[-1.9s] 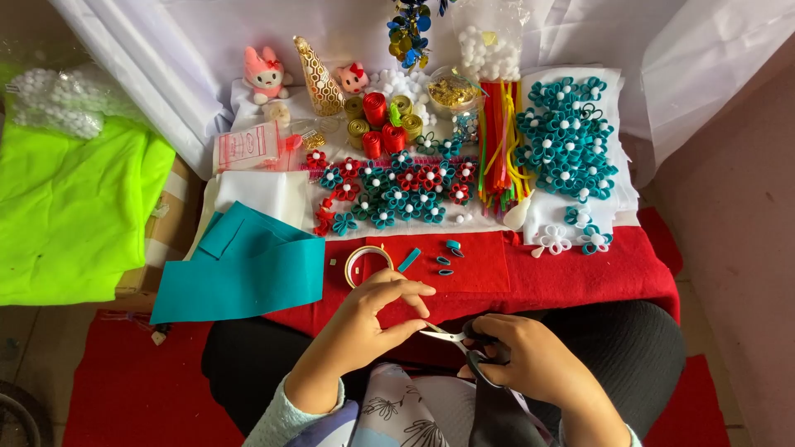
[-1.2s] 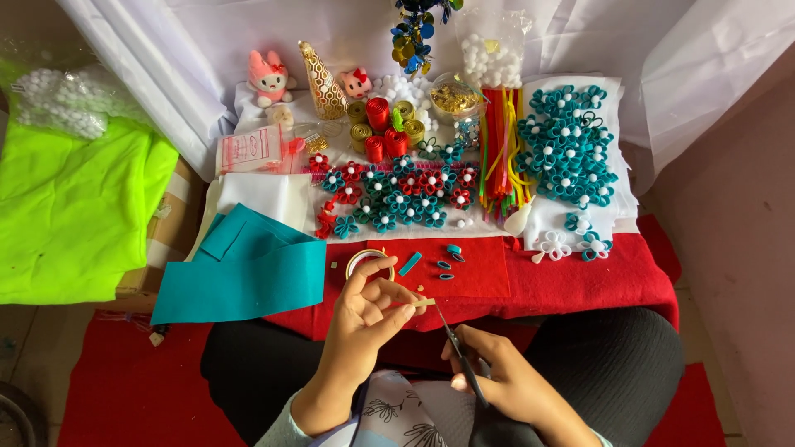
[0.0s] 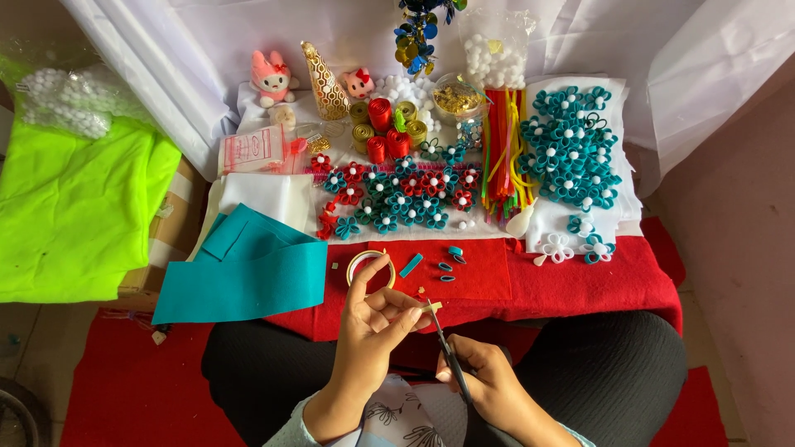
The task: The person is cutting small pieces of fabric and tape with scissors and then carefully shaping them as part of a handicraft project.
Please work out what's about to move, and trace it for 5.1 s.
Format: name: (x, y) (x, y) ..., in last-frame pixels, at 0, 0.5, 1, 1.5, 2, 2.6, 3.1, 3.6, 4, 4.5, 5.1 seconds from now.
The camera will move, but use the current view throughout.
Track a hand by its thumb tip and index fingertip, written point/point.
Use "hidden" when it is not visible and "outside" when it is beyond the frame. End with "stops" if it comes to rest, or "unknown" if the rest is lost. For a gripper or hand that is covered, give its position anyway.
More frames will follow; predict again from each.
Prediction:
black-handled scissors: (446, 346) (445, 343) (492, 272) stops
small teal fabric strip: (411, 264) (411, 264) (411, 264) (411, 264) (411, 264) (429, 286) (445, 305) (435, 313) (430, 310) (434, 316) (431, 317)
small piece of tape: (425, 309) (423, 306) (420, 290) (434, 299) (448, 289) (484, 282) hidden hidden hidden hidden hidden
small piece of tape: (436, 305) (431, 302) (478, 246) stops
left hand: (416, 315)/(388, 255) (416, 312)/(385, 253) (396, 301)/(381, 262) (409, 314)/(395, 266) (412, 304)/(396, 261) (411, 270)/(425, 238) (434, 320)/(426, 258) (422, 326)/(414, 278) (426, 332)/(413, 283) (427, 330)/(415, 286) (429, 331)/(421, 288)
right hand: (433, 374)/(444, 379) (430, 370)/(445, 372) (490, 297)/(507, 270) (456, 305)/(451, 295) (454, 296)/(454, 291) (487, 308)/(488, 295) (455, 304)/(472, 251) (452, 319)/(468, 278) (445, 328)/(455, 290) stops

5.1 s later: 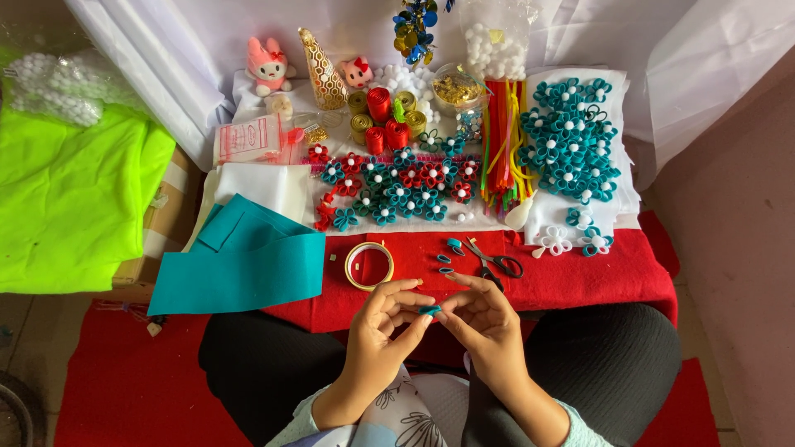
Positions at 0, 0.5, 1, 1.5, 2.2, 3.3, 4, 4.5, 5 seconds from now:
small teal fabric strip: (430, 310) (418, 307) (414, 306) (417, 307) (416, 313) (435, 325) (436, 330) stops
left hand: (427, 324)/(419, 281) (422, 319)/(407, 279) (420, 317)/(406, 278) (420, 318)/(409, 282) (422, 325)/(399, 272) (440, 335)/(425, 302) (438, 341)/(428, 309) (439, 343)/(431, 315) (435, 343)/(431, 316)
right hand: (443, 319)/(452, 277) (444, 323)/(459, 286) (445, 322)/(441, 302) (446, 324)/(431, 310) (445, 326)/(432, 315) (449, 337)/(462, 325) (451, 343)/(462, 327) (450, 345)/(462, 326) (444, 345)/(458, 327)

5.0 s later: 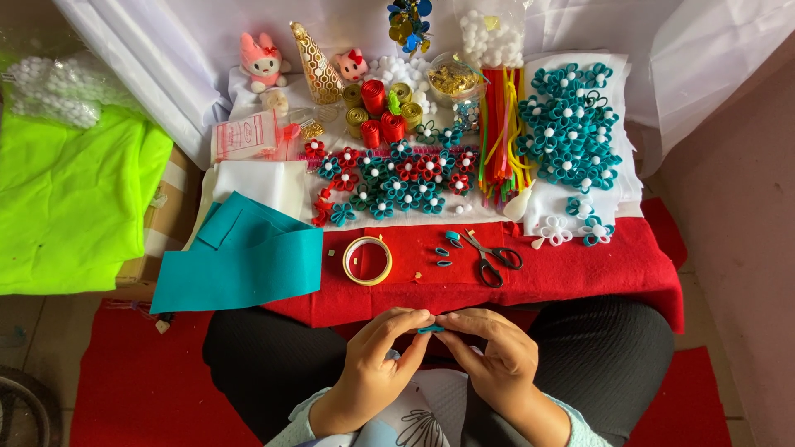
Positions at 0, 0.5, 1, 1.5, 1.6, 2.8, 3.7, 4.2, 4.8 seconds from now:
small teal fabric strip: (430, 329) (436, 318) (465, 263) (460, 257) stops
small piece of tape: (472, 232) (472, 232) (472, 232) (472, 232) (472, 232) (472, 232) (468, 232) (467, 232) (410, 333)
left hand: (430, 337)/(424, 310) (428, 328)/(425, 301) (387, 319)/(380, 289) (389, 318)/(383, 289) (389, 318)/(384, 289) (391, 322)/(386, 294) (393, 322)/(388, 296) (382, 308)/(380, 288) (414, 337)/(405, 283)
right hand: (438, 338)/(451, 320) (448, 330)/(460, 298) (471, 274)/(477, 254) (454, 263)/(455, 241) (451, 261)/(448, 237) (479, 240)/(478, 223) (473, 239)/(473, 222) (478, 243)/(483, 225) (439, 338)/(440, 307)

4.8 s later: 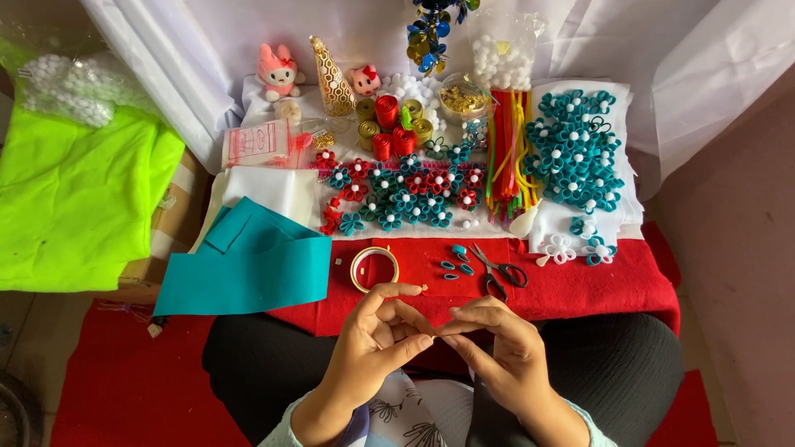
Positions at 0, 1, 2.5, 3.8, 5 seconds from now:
teal fabric petal loop: (447, 264) (447, 264) (447, 264) (452, 262) (449, 349)
small piece of tape: (436, 334) (431, 338) (432, 336) (518, 312) (449, 365)
left hand: (427, 344)/(419, 290) (428, 352)/(405, 289) (427, 350)/(399, 279) (449, 261)/(458, 250) (442, 363)/(444, 349)
right hand: (451, 346)/(454, 315) (446, 352)/(445, 320) (445, 351)/(450, 317) (527, 323)/(544, 299) (457, 374)/(472, 355)

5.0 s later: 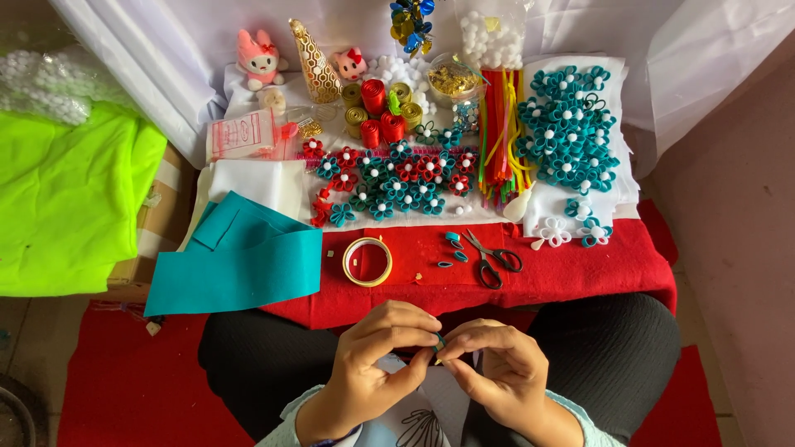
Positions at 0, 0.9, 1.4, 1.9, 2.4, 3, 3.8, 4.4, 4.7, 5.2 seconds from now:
teal fabric petal loop: (439, 343) (439, 360) (433, 349) (422, 348) (420, 337) (417, 324) (417, 322) (420, 315) stops
small piece of tape: (437, 360) (449, 358) (455, 357) (451, 353) (444, 357) (434, 332) (426, 319) (424, 312) stops
left hand: (431, 357)/(432, 345) (434, 367)/(433, 357) (432, 358)/(429, 352) (422, 353)/(424, 338) (423, 341)/(424, 332) (418, 333)/(418, 312) (421, 334)/(419, 310) (422, 327)/(417, 310) stops
right hand: (447, 368)/(461, 349) (458, 380)/(476, 366) (465, 361)/(482, 331) (461, 358)/(478, 328) (451, 364)/(467, 341) (447, 344)/(458, 311) (438, 333)/(448, 301) (435, 329)/(445, 299) (435, 326)/(446, 302) (432, 326)/(436, 305)

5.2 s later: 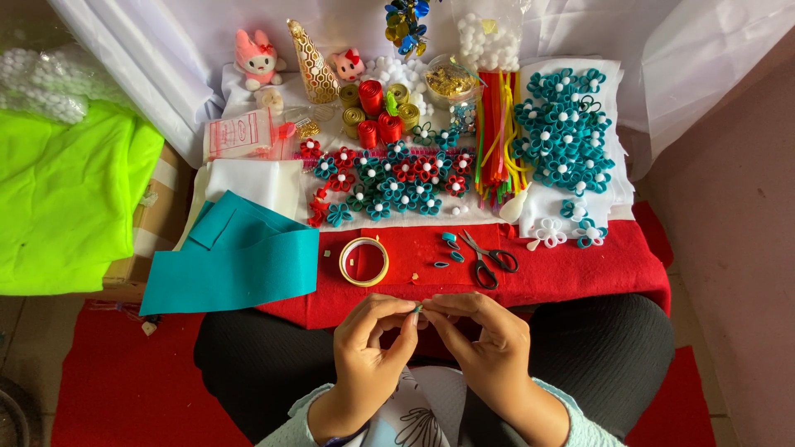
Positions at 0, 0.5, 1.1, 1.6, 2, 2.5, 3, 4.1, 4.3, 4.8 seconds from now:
teal fabric petal loop: (417, 309) (415, 315) (419, 318) (417, 311) (400, 301) (400, 301) (407, 302) (426, 314) (426, 314) (427, 321)
teal fabric petal loop: (440, 264) (440, 264) (440, 264) (440, 264) (440, 264) (440, 261) (445, 280) (424, 322) stops
left hand: (418, 324)/(414, 305) (415, 323)/(415, 308) (418, 327)/(418, 310) (417, 324)/(413, 307) (404, 314)/(402, 298) (405, 312)/(404, 295) (408, 313)/(411, 294) (418, 329)/(426, 302) (419, 330)/(426, 303) (422, 340)/(418, 325)
right hand: (430, 323)/(434, 302) (436, 325)/(436, 309) (434, 328)/(434, 311) (434, 320)/(438, 300) (471, 271)/(470, 260) (447, 271)/(448, 261) (457, 296)/(457, 286) (433, 325)/(441, 320) (434, 322)/(442, 319) (431, 336)/(436, 321)

